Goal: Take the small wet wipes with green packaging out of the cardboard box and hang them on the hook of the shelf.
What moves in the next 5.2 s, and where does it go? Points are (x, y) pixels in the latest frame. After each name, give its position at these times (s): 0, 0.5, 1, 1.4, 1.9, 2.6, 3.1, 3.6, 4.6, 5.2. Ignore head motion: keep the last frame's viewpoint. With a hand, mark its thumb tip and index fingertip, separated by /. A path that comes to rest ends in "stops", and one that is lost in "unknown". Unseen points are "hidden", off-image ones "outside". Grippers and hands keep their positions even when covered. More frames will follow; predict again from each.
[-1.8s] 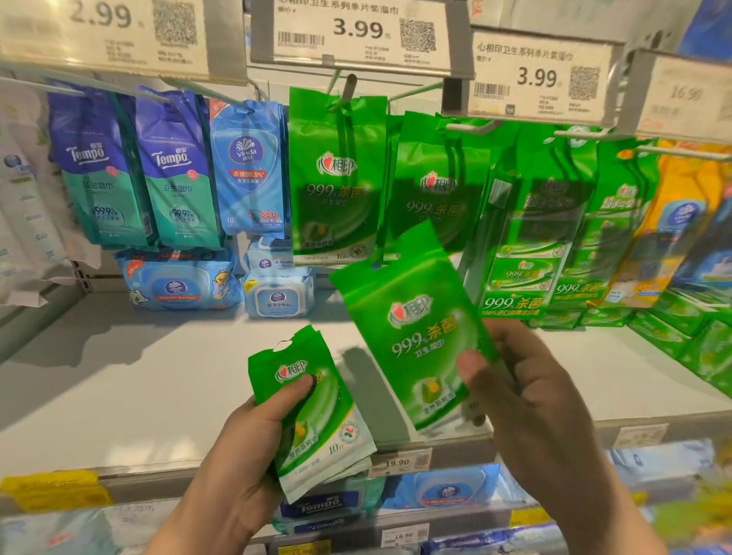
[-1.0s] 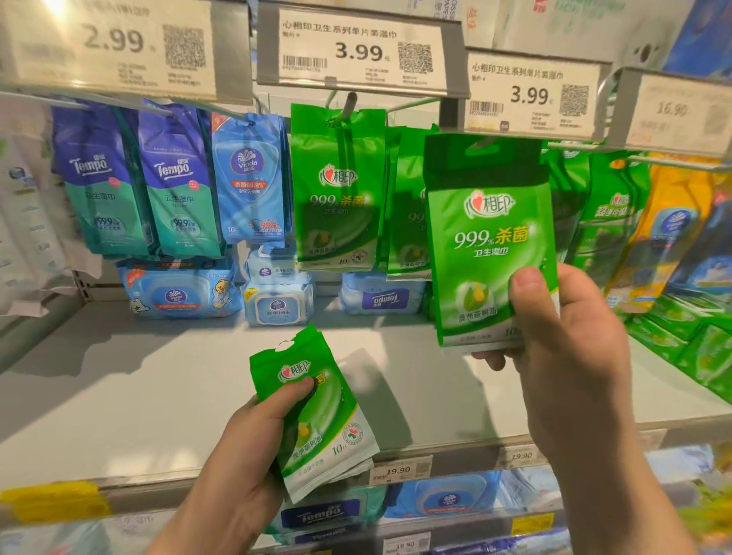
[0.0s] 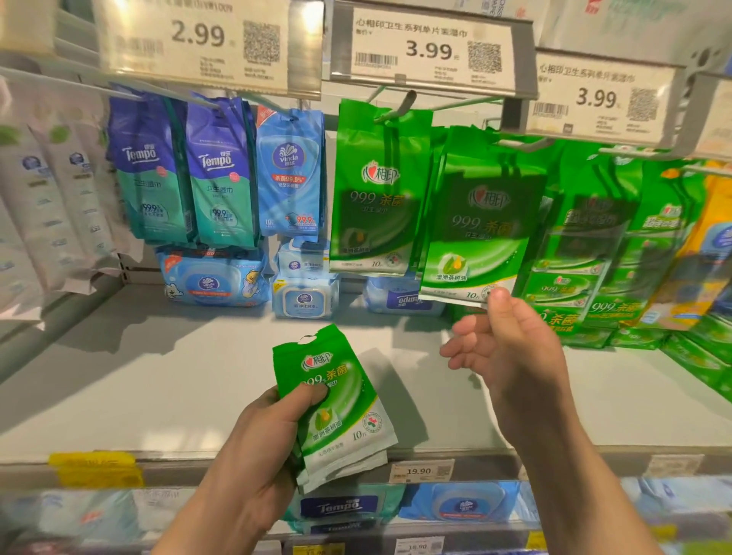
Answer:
green wet wipes pack: (333, 398) (343, 400) (366, 346) (401, 238) (412, 215) (383, 203) (384, 199) (384, 199) hidden hidden
green wet wipes pack: hidden (288, 395) (319, 411) (317, 400) (305, 402) (303, 385) (304, 344) (381, 248) (395, 215) (389, 207)
left hand: (333, 396)/(338, 388) (346, 397)/(346, 387) (318, 353)/(330, 364) (325, 370)/(332, 369) (305, 368)/(316, 369) (307, 385)/(306, 360) (310, 351)/(313, 304) (360, 328)/(378, 304) (373, 273)/(388, 272) (349, 308)/(360, 309)
right hand: (495, 291)/(475, 311) (366, 399)/(390, 436) (420, 355)/(418, 361) (485, 275)/(464, 282) (469, 256)/(450, 279) (416, 277)/(403, 291) (345, 374)/(349, 402) (430, 315)/(408, 335) (426, 265)/(423, 306) (407, 313)/(399, 330)

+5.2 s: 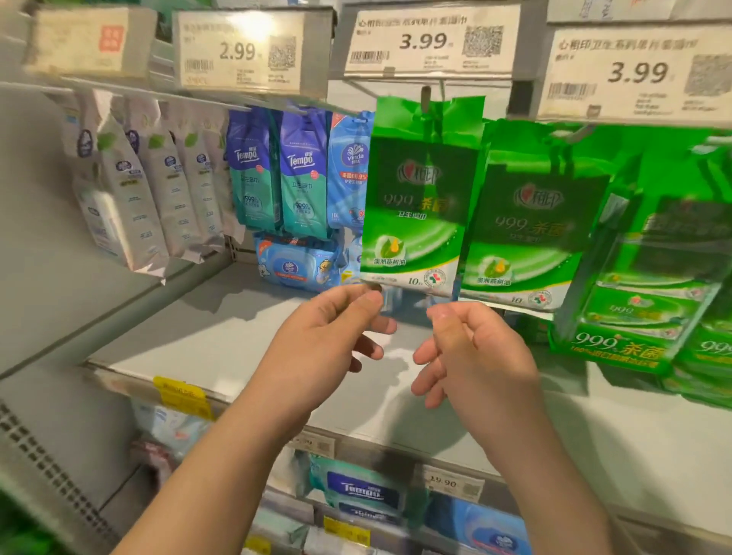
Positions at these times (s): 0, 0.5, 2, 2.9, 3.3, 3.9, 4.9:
left hand: (374, 295)/(387, 299) (272, 439)/(271, 385) unknown
right hand: (435, 310)/(424, 326) (328, 401)/(324, 421) outside outside outside unknown

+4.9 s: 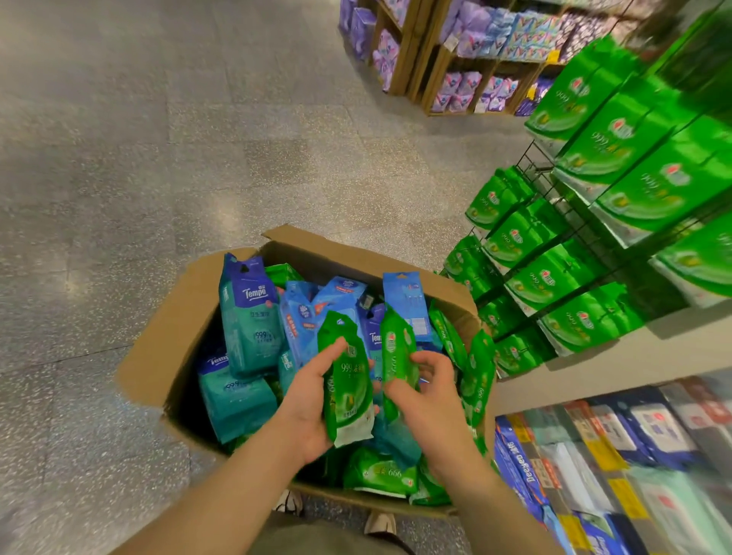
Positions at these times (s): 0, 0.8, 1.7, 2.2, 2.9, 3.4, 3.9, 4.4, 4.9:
green wet wipes pack: (398, 357) (344, 367) (385, 370) hidden hidden hidden hidden hidden hidden
green wet wipes pack: (478, 372) (479, 358) (458, 340) (392, 361) (344, 378) (375, 363) hidden hidden hidden
green wet wipes pack: (448, 338) (448, 338) (448, 338) (448, 338) (452, 331) (450, 338) (393, 366) (366, 360) (378, 376)
green wet wipes pack: (432, 483) (432, 483) (432, 483) (432, 483) (432, 483) (432, 483) (432, 483) (432, 483) (448, 468)
left hand: (349, 340)/(376, 357) (348, 345)/(364, 343) (392, 358)/(386, 345) (395, 349)/(394, 348) (342, 365)/(354, 367) (379, 342)/(386, 344) (389, 344)/(404, 350) (358, 340)/(370, 337) (370, 354)/(383, 354)
right hand: (383, 385)/(407, 359) (455, 367)/(496, 377) (482, 338)/(471, 353) (433, 341)/(425, 348) (446, 349)/(452, 358) (460, 358)/(447, 346) (417, 374)/(415, 352) (469, 424)/(478, 433) (455, 465)/(471, 470)

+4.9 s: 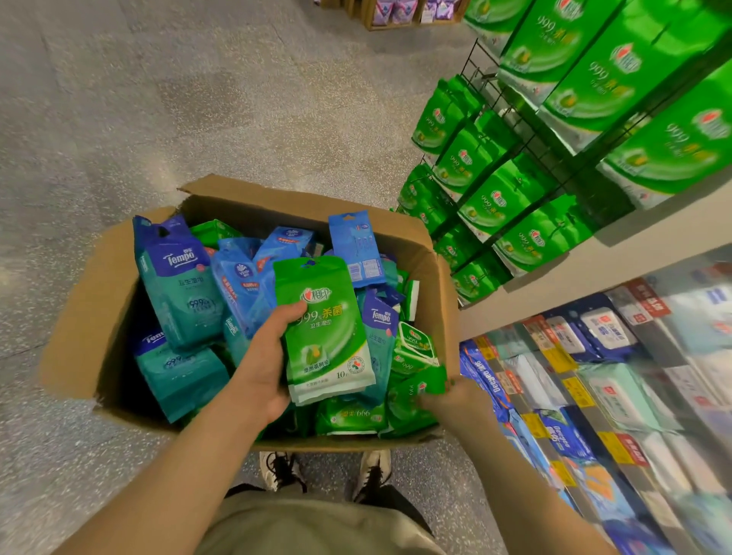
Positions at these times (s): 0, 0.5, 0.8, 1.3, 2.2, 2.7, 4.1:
green wet wipes pack: (324, 328) (431, 355) (612, 433) outside outside outside outside
green wet wipes pack: (414, 400) (584, 421) outside outside hidden hidden hidden
left hand: (312, 307)/(327, 305) (437, 337)/(429, 327) (682, 439)/(619, 410) outside outside outside unknown
right hand: (419, 398)/(435, 399) (561, 377)/(541, 366) (720, 419)/(690, 395) outside outside unknown

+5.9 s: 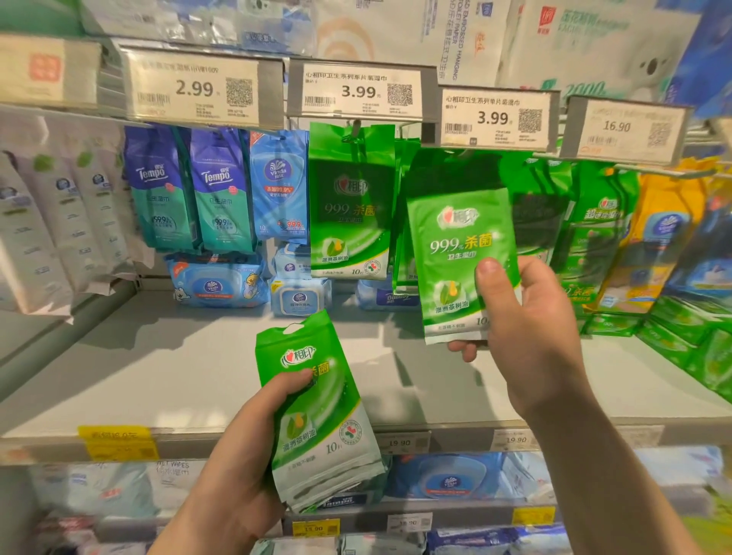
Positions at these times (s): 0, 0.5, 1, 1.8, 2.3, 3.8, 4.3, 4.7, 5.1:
green wet wipes pack: hidden hidden hidden hidden hidden (270, 408) (266, 407) (275, 406) (282, 398)
green wet wipes pack: (317, 406) (319, 404) (321, 402) (322, 400) (319, 398) (343, 214) (346, 212) (328, 213) (335, 206)
green wet wipes pack: (463, 252) (476, 223) (461, 234) (449, 228) stops
right hand: (483, 261)/(477, 270) (498, 238)/(496, 240) (481, 253)/(468, 261) (403, 340)/(403, 376) (344, 400)/(357, 410) (396, 239)/(398, 242) (385, 242)/(393, 248) (375, 277)/(368, 293) (297, 388)/(336, 403)

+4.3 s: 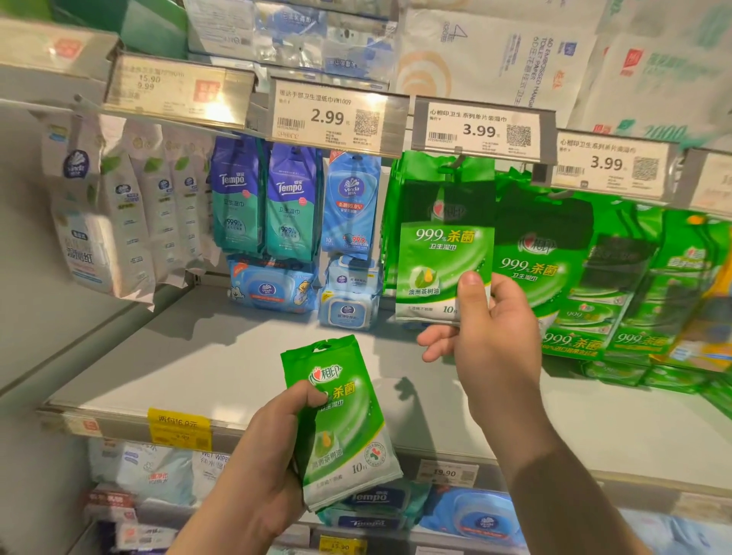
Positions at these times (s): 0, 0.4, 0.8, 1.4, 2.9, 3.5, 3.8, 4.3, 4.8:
green wet wipes pack: hidden hidden hidden (323, 402) (320, 392) (329, 366) (377, 347) (458, 289) (448, 246)
green wet wipes pack: (340, 419) (344, 418) (355, 411) (399, 327) (434, 232) (433, 232) (433, 232) (433, 232) hidden
left hand: (338, 404)/(352, 399) (342, 404)/(348, 397) (362, 399)/(357, 385) (310, 365)/(319, 365) (313, 370)/(323, 360) (335, 351)/(344, 334) (384, 333)/(389, 304) (446, 339)/(467, 320) (432, 280)/(437, 285)
right hand: (468, 270)/(468, 276) (451, 303)/(439, 318) (369, 404)/(399, 424) (433, 323)/(436, 336) (452, 265)/(446, 284) (427, 331)/(411, 359) (408, 369)/(400, 380) (487, 322)/(482, 355) (475, 272)/(472, 314)

